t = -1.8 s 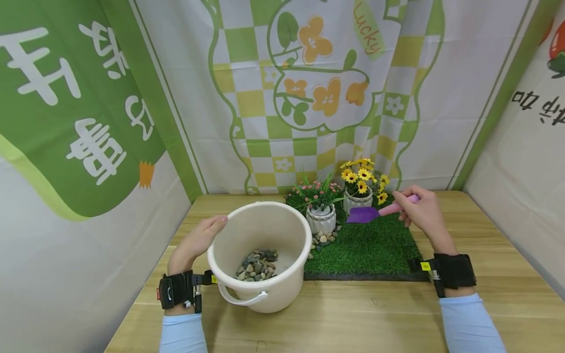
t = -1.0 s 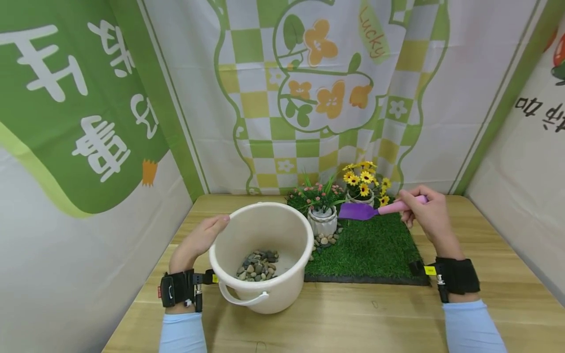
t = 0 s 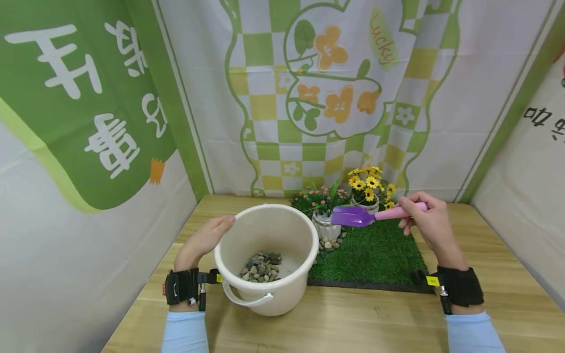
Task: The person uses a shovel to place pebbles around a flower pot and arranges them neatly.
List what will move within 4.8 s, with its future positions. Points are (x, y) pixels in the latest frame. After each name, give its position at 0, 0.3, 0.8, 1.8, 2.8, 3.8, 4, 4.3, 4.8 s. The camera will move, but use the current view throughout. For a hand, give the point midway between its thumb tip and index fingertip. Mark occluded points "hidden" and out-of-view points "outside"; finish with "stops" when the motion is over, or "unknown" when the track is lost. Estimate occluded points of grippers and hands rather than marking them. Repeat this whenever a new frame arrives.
purple shovel with pink handle: (373, 217) (367, 216) (352, 214) (327, 210) (311, 215) (295, 232) (292, 237) (290, 238) (287, 241)
right hand: (390, 203) (387, 203) (373, 198) (339, 188) (315, 194) (293, 213) (289, 218) (286, 219) (282, 223)

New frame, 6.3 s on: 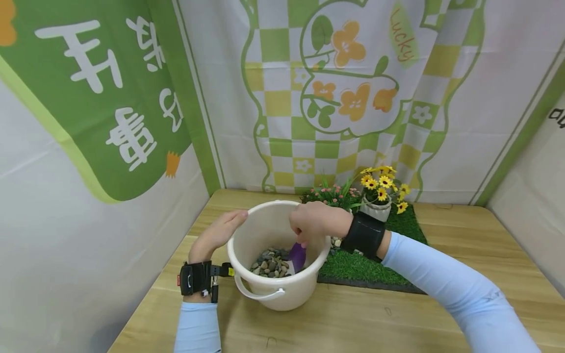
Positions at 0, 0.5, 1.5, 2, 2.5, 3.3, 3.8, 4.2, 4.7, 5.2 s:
purple shovel with pink handle: (299, 249) (299, 250) (285, 255) (286, 255) (285, 255) (280, 256) (278, 252) (280, 250) (280, 240) (283, 240)
scoopful of pebbles: hidden hidden (267, 262) (267, 262) (265, 262) (260, 264) (256, 260) (255, 256) (252, 244) (255, 242)
right hand: (297, 235) (295, 237) (286, 247) (289, 249) (289, 250) (289, 248) (289, 247) (289, 244) (289, 236) (292, 236)

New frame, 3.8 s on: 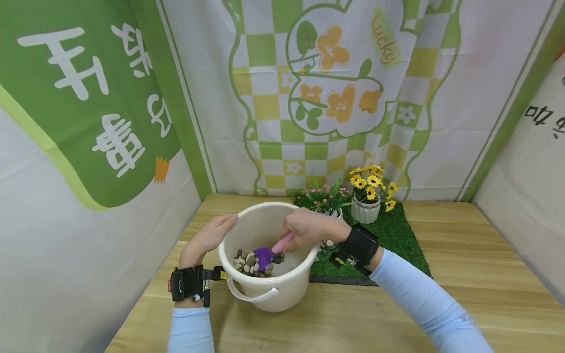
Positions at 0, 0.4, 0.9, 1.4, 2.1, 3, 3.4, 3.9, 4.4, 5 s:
purple shovel with pink handle: (269, 253) (270, 250) (271, 241) (274, 240) (279, 235) (292, 224) (298, 221) (309, 211) (323, 209) (337, 202)
scoopful of pebbles: (247, 262) (246, 258) (243, 246) (245, 244) (252, 236) (269, 223) (274, 218) (283, 206) (299, 204) (315, 196)
right hand: (280, 248) (279, 244) (279, 236) (283, 237) (287, 235) (301, 224) (308, 222) (319, 214) (333, 212) (343, 206)

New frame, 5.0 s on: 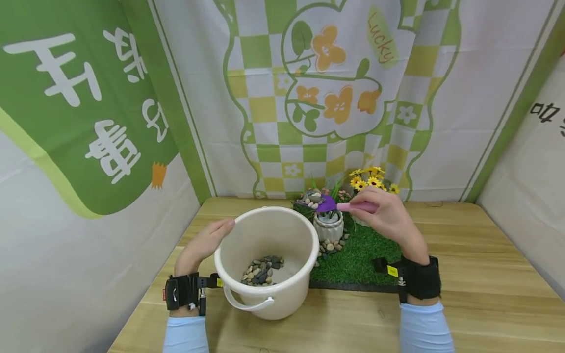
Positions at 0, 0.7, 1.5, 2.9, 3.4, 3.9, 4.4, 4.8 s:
purple shovel with pink handle: (335, 206) (355, 201) (377, 199) (380, 220) (378, 227) (376, 228) stops
scoopful of pebbles: (313, 200) (333, 194) (358, 191) (360, 214) (359, 222) (358, 223) (356, 224) (350, 227)
right hand: (341, 210) (362, 206) (378, 205) (386, 225) (383, 231) (379, 231) stops

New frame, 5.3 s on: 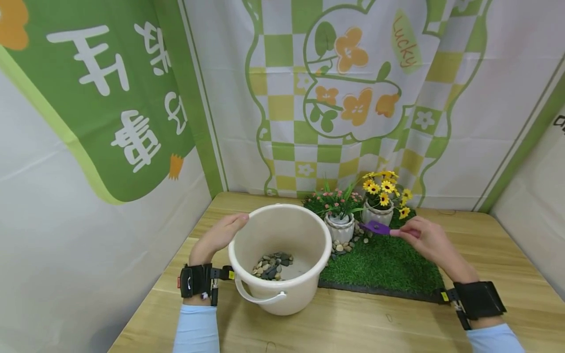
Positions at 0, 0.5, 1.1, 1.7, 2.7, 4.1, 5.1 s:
purple shovel with pink handle: (388, 231) (386, 228) (398, 230) (403, 228) (393, 228) (352, 222) (338, 222)
right hand: (389, 235) (387, 224) (400, 223) (407, 224) (407, 231) (364, 224) (344, 223)

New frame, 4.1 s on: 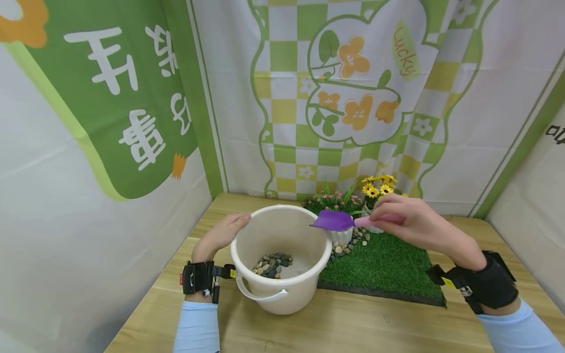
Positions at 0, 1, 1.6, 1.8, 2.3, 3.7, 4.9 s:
purple shovel with pink handle: (352, 223) (339, 222) (332, 219) (328, 219) (319, 224) (293, 254) (290, 255)
right hand: (364, 225) (345, 223) (337, 218) (332, 218) (318, 222) (291, 250) (290, 250)

